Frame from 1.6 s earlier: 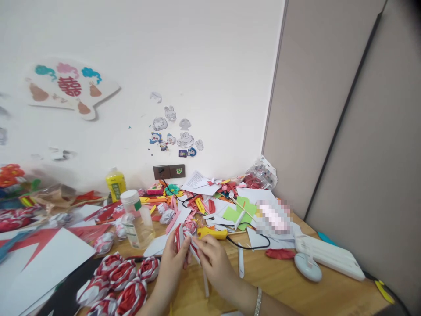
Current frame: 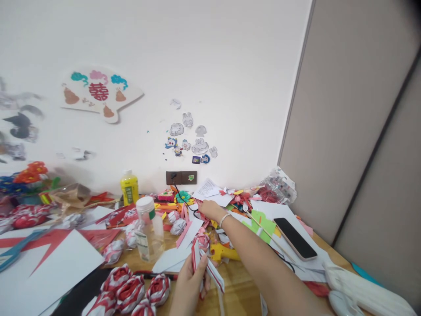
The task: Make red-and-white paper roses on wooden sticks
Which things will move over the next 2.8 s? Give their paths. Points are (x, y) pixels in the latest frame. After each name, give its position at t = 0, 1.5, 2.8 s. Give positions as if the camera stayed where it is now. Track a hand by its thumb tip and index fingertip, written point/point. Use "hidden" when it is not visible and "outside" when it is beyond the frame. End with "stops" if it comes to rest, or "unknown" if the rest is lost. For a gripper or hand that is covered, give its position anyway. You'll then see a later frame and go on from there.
left hand: (209, 254)/(206, 264) (207, 252)/(203, 258) (201, 254)/(202, 251)
right hand: (199, 215)/(199, 209) (209, 257)/(202, 260) (204, 269)/(196, 253)

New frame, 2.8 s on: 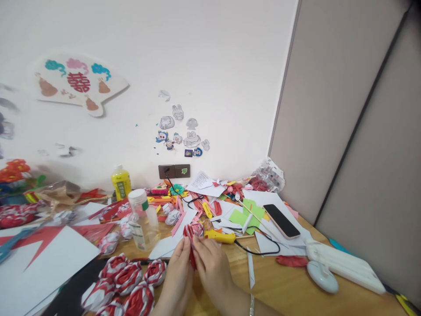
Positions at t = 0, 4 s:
right hand: (197, 251)/(189, 238) (209, 255)/(197, 243)

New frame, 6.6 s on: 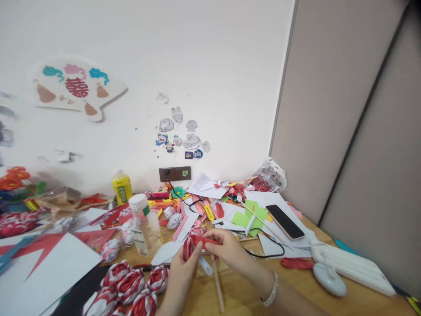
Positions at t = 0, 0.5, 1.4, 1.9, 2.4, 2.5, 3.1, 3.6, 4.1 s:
bundle of red and white folded paper strips: (191, 248) (188, 251) (187, 249) (186, 248) (183, 248) (188, 249) (193, 249) (198, 254) (199, 254)
white folded paper strip: (258, 271) (258, 271) (258, 271) (258, 271) (258, 271) (258, 271) (248, 266) (209, 248) hidden
left hand: (205, 242)/(197, 254) (197, 242)/(192, 264) (194, 237)/(196, 262) (195, 238)/(199, 258) (193, 237)/(193, 261) (198, 237)/(196, 262) (201, 239)/(200, 264) (211, 248)/(206, 273) (211, 247)/(209, 276)
right hand: (202, 247)/(198, 242) (202, 261)/(195, 244) (211, 250)/(205, 255) (208, 255)/(194, 245) (203, 262)/(191, 243) (204, 259)/(195, 241) (253, 272)/(251, 277) (216, 258)/(207, 254) (214, 260)/(202, 249)

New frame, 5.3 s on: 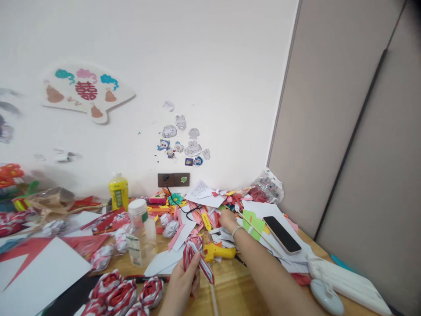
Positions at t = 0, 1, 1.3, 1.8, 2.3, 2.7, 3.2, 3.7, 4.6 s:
red folded paper strip: hidden (208, 254) (207, 253) (208, 254) (209, 256) (209, 243) hidden hidden hidden
left hand: (200, 251)/(195, 273) (205, 252)/(200, 267) (210, 256)/(204, 270) (201, 247)/(199, 269) (204, 251)/(206, 257) (198, 246)/(195, 260) (203, 251)/(196, 267) (195, 246)/(198, 251) (195, 247)/(204, 252)
right hand: (217, 214)/(219, 210) (206, 246)/(196, 247) (208, 251)/(203, 253) (210, 267)/(200, 249) (216, 254)/(211, 261) (219, 248)/(217, 252) (203, 259)/(199, 262) (204, 267)/(196, 250) (202, 277)/(191, 257)

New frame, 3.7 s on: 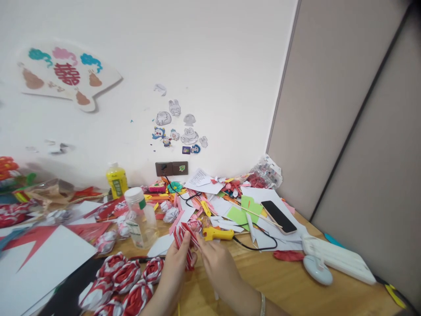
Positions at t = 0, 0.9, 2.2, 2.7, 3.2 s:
bundle of red and white folded paper strips: (185, 240) (190, 243) (203, 253) (207, 255) (210, 242)
right hand: (202, 248)/(194, 233) (200, 257)/(189, 240) (207, 235)/(207, 241) (207, 234)/(207, 242) (205, 236)/(206, 238)

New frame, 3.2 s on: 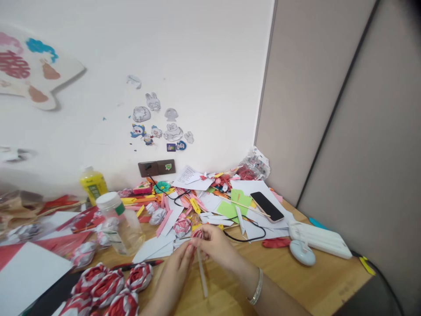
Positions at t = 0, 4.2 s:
bundle of red and white folded paper strips: (196, 241) (190, 200)
right hand: (190, 237)/(192, 238) (203, 186)/(189, 184)

